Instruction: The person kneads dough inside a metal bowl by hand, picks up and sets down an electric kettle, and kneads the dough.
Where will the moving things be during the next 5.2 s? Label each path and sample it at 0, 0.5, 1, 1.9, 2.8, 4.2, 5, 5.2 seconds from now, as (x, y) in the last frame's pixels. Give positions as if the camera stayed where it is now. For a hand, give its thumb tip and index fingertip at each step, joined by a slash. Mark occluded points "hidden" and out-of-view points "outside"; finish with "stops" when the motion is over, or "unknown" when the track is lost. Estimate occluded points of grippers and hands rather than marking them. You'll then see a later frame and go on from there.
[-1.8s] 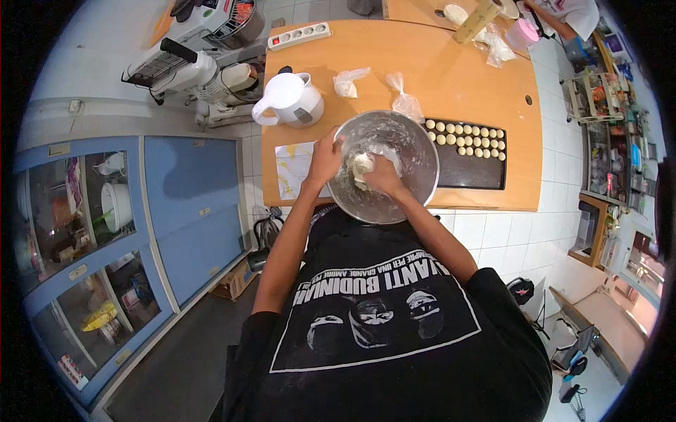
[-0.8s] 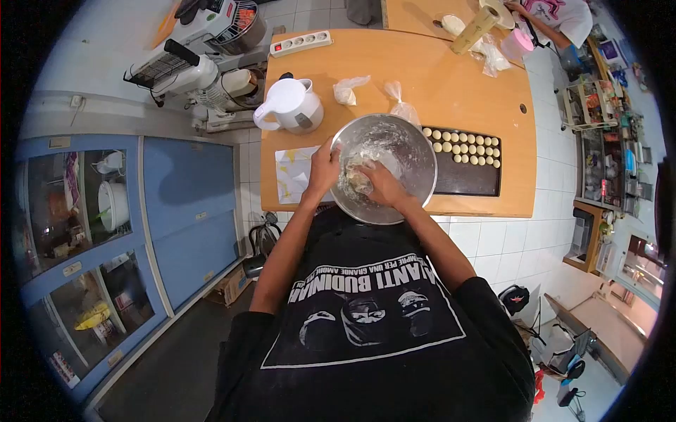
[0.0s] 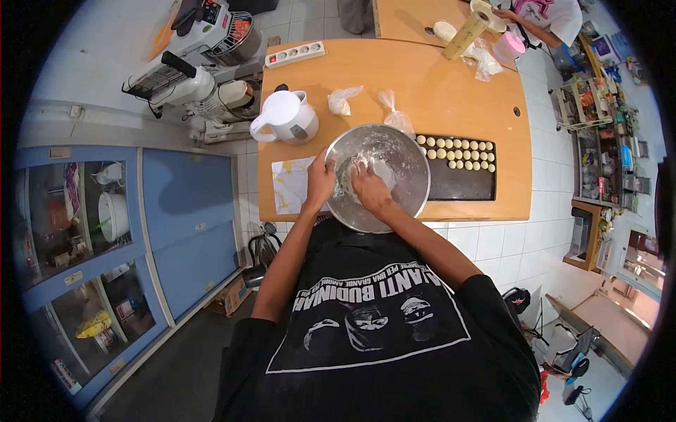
lump of floury dough: (359, 173) (357, 189) (361, 179) (369, 192) (395, 177) (372, 189) (365, 184) (370, 181)
right hand: (360, 186)/(353, 163) (363, 198)/(351, 180) (367, 190)/(354, 175) (378, 207)/(363, 182) (406, 182)/(397, 164) (386, 190)/(381, 166) (365, 169)/(353, 168) (368, 164)/(358, 164)

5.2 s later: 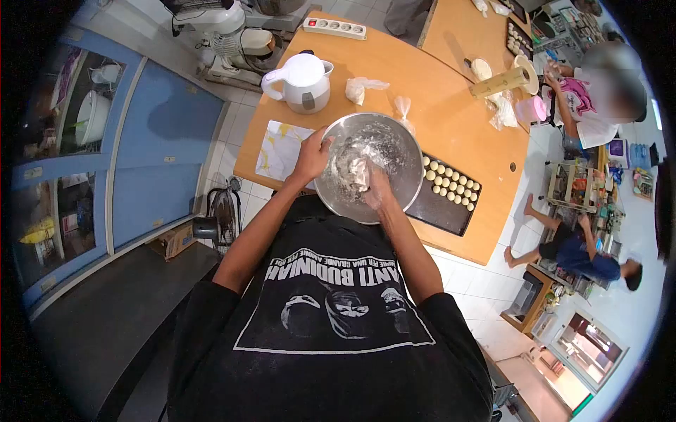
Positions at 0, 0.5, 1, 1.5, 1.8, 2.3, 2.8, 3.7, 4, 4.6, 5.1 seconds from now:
lump of floury dough: (360, 174) (349, 157) (345, 158) (356, 167) (363, 174) (353, 164) (349, 161) (368, 170) (354, 172) (353, 174) (359, 174)
right hand: (365, 157)/(355, 154) (358, 159)/(358, 153) (340, 166)/(348, 147) (364, 152)/(356, 147) (369, 155)/(363, 153) (367, 180)/(382, 153) (347, 182)/(347, 152) (370, 192)/(367, 165) (356, 186)/(353, 167) (350, 184)/(355, 157) (366, 162)/(361, 154)

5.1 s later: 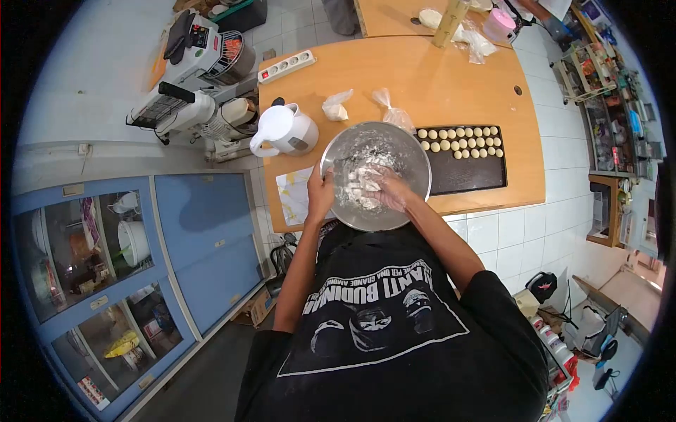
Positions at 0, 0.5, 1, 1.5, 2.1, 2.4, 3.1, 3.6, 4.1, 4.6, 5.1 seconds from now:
lump of floury dough: (369, 185) (377, 184) (361, 182) (377, 189) (370, 203) (352, 192) (356, 167) (363, 197) (356, 195) (371, 188) (358, 192)
right hand: (368, 171)/(362, 166) (374, 167)/(376, 165) (372, 198)/(362, 170) (397, 198)/(382, 172) (377, 216)/(361, 191) (345, 202)/(345, 187) (356, 158)/(369, 161) (370, 215)/(368, 182) (352, 196)/(358, 177) (358, 183)/(368, 178) (361, 181)/(352, 180)

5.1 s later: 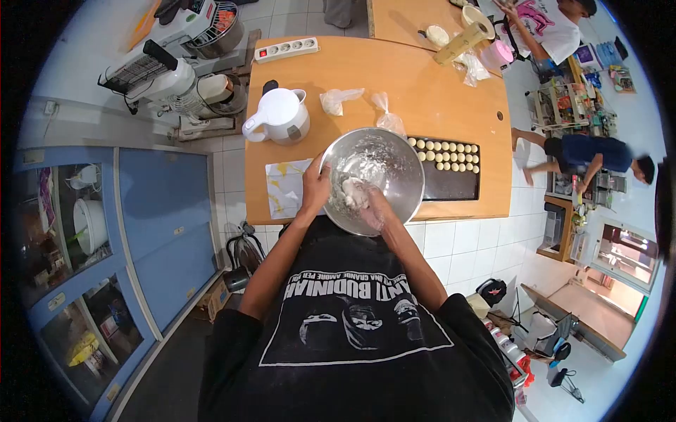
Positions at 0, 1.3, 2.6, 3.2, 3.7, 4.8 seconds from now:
lump of floury dough: (355, 192) (339, 199) (361, 193) (365, 197) (344, 183) (347, 177)
right hand: (361, 181)/(350, 179) (337, 211)/(343, 187) (365, 180)/(364, 166) (361, 183)/(364, 176) (368, 178)/(367, 169) (347, 191)/(344, 170)

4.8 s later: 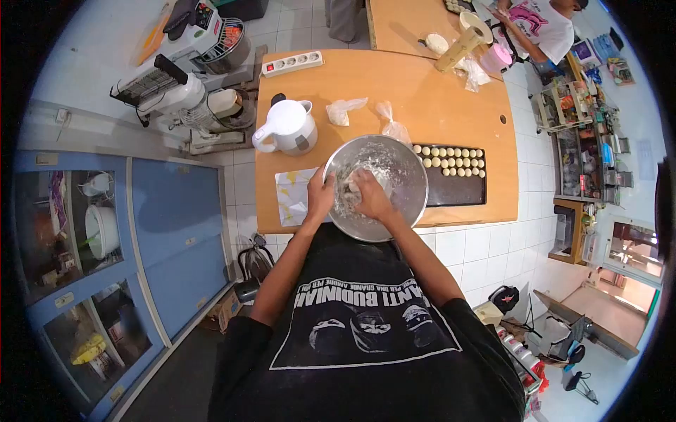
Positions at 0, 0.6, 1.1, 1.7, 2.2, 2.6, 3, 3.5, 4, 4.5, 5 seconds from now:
lump of floury dough: (354, 184) (360, 183) (372, 186) (367, 188) (369, 191) (369, 188) (372, 191) (368, 189) (369, 198) (370, 195) (371, 186)
right hand: (355, 197)/(351, 177) (368, 172)/(358, 169) (368, 180)/(372, 176) (372, 178)/(365, 172) (373, 177)/(370, 176) (375, 181)/(367, 174) (374, 180)/(368, 174) (375, 180)/(373, 178) (368, 189)/(366, 176) (370, 187)/(367, 185) (377, 180)/(367, 174)

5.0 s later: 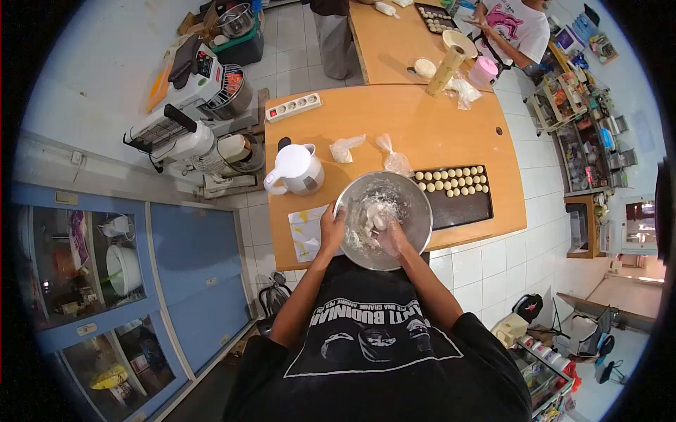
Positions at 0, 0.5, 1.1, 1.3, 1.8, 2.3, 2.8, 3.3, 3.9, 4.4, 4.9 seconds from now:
lump of floury dough: (377, 217) (379, 224) (377, 221) (377, 221) (379, 224) (379, 220) (378, 224) (365, 229) (363, 219) (364, 234) (360, 229)
right hand: (382, 211)/(373, 206) (380, 208)/(372, 207) (380, 208)/(369, 207) (384, 207)/(372, 205) (383, 209)/(375, 208) (387, 206)/(375, 203) (382, 207)/(376, 207) (369, 232)/(369, 208) (363, 225)/(366, 213) (365, 241)/(366, 229) (363, 243)/(360, 218)

